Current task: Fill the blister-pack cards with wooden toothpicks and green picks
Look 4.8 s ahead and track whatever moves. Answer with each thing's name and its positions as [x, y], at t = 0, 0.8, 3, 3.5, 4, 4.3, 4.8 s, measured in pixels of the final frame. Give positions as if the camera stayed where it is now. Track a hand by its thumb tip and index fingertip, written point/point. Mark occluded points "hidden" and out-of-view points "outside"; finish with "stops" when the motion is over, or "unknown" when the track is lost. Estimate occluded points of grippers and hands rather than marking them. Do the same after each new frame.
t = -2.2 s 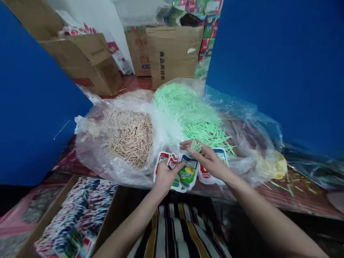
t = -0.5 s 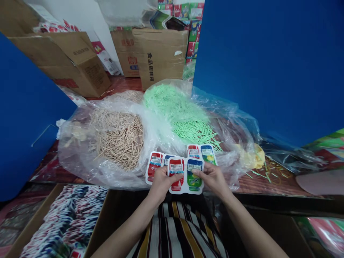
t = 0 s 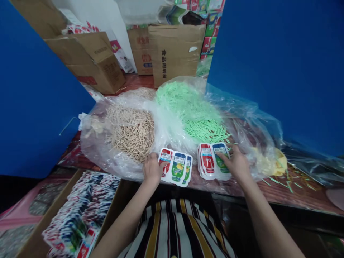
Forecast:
red and green twin-pack card: [173, 166] [168, 164] [145, 174] [153, 169] [151, 165] [151, 163] [152, 161]
bunch of wooden toothpicks: hidden hidden hidden hidden hidden [144, 125] [133, 131]
left hand: [165, 160]/[158, 156] [163, 157]/[163, 162] [147, 167]/[144, 161] [142, 161]/[142, 161] [133, 157]/[136, 161] [133, 155]/[137, 160] [135, 151]/[138, 154]
right hand: [218, 151]/[226, 146] [164, 152]/[164, 155] [138, 136]/[140, 137] [141, 127]/[141, 132] unknown

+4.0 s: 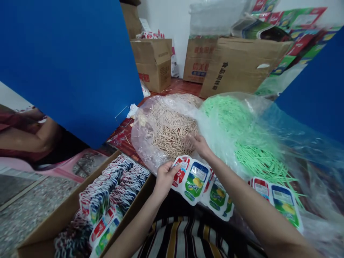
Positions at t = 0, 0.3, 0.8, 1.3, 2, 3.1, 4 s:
red and green twin-pack card: [190, 178] [191, 176] [192, 173] [188, 166] [185, 159] [197, 174] [203, 180]
bunch of wooden toothpicks: hidden [199, 135] [194, 140] [187, 139] [183, 138] hidden hidden
left hand: [180, 165]/[180, 169] [181, 163]/[180, 168] [185, 160]/[184, 163] [181, 154]/[180, 158] [178, 151]/[178, 152] [195, 169]/[192, 166] [202, 177]/[197, 172]

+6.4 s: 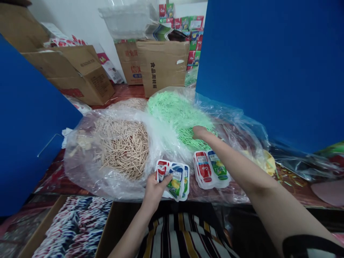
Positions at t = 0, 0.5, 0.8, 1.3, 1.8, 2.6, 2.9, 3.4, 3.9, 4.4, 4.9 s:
bunch of green picks: hidden hidden hidden [204, 135] [210, 133] [184, 157] [180, 158] [177, 161] hidden hidden hidden
right hand: [191, 136]/[192, 133] [195, 136]/[199, 137] [195, 136]/[203, 140] [198, 133]/[201, 139] [201, 130]/[203, 134] [182, 157]/[175, 161] [176, 160]/[169, 162] [185, 150]/[173, 150] [184, 153]/[172, 152] [179, 174]/[175, 155] [179, 180]/[179, 164]

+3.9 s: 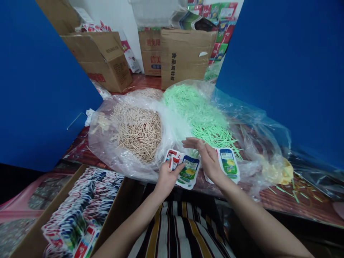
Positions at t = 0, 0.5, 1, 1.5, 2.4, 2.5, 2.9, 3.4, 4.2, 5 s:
red and green twin-pack card: [183, 168] [183, 169] [184, 166] [187, 165] [223, 163] stops
red and green twin-pack card: [191, 166] [191, 166] [191, 166] [191, 166] [191, 166] [191, 166] [172, 166] [155, 170] [127, 171] [126, 167]
left hand: [185, 163]/[184, 163] [184, 162]/[184, 162] [185, 163]/[184, 160] [185, 169]/[183, 165] [171, 163]/[166, 160] [170, 162]/[166, 157] [162, 160]/[165, 155] [163, 159]/[164, 166] [142, 165]/[144, 168] [142, 162]/[141, 166]
right hand: [201, 142]/[187, 140] [192, 161]/[191, 144] [191, 167]/[192, 153] [193, 170]/[194, 165] [229, 159]/[237, 150] [227, 158]/[230, 151] [187, 155]/[184, 148] [165, 154]/[168, 158] [144, 142]/[146, 141] [146, 129]/[148, 135]

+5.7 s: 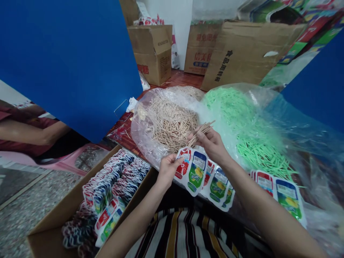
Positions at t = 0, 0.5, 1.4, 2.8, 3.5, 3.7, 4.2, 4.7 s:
red and green twin-pack card: [191, 169] [194, 170] [194, 166] [198, 167] [193, 164] [190, 167] [185, 176] [185, 169]
bunch of wooden toothpicks: [199, 133] [196, 139] [194, 139] hidden hidden hidden hidden hidden
left hand: [184, 157]/[183, 160] [188, 158]/[185, 160] [187, 157]/[184, 158] [201, 171]/[196, 166] [184, 169]/[190, 172] [181, 171]/[187, 173] [180, 177]/[179, 181] [177, 169]/[175, 172]
right hand: [199, 133]/[196, 131] [194, 143]/[189, 140] [192, 143]/[186, 141] [198, 161]/[193, 148] [213, 180]/[205, 180] [210, 182]/[203, 181] [185, 140]/[183, 142] [183, 137]/[181, 132]

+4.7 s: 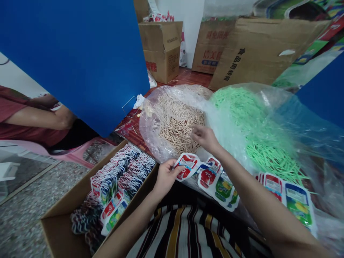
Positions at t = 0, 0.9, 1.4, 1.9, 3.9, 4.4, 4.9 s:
red and green twin-pack card: [191, 167] [203, 174] [207, 177] [215, 181] [252, 195] [262, 198] [259, 197]
left hand: [184, 167]/[182, 169] [193, 170]/[189, 170] [198, 172]/[194, 172] [208, 174]/[202, 174] [263, 197]/[250, 190] [273, 199]/[261, 192] [269, 197]/[257, 192]
right hand: [191, 135]/[188, 130] [214, 155]/[213, 152] [220, 164]/[217, 164] [219, 176]/[210, 167] [248, 144]/[248, 140] [268, 154]/[270, 157] [265, 160]/[269, 162]

